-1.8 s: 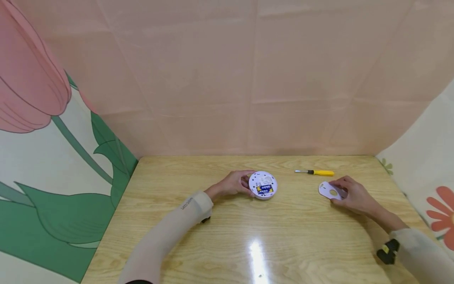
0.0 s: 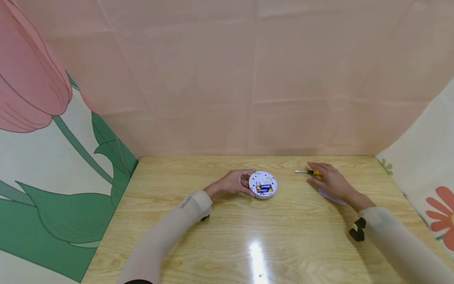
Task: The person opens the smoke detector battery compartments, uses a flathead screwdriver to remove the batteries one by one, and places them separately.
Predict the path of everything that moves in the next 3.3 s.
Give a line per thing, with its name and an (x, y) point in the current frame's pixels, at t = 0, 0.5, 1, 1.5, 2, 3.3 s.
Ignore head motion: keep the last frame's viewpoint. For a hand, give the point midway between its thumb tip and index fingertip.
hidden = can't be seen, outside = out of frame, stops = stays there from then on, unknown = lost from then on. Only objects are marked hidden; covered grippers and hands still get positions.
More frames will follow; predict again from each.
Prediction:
yellow-handled flathead screwdriver: (314, 172) (314, 172) (314, 172) (314, 169) (315, 168) (304, 169)

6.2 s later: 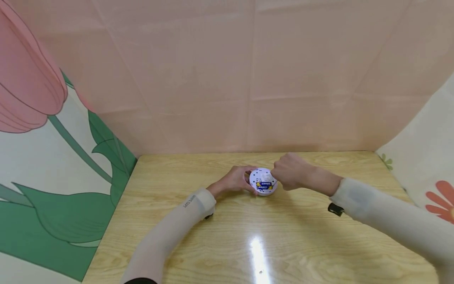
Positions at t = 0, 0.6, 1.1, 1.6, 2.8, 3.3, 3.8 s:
yellow-handled flathead screwdriver: (275, 177) (280, 180) (284, 181) (288, 182) stops

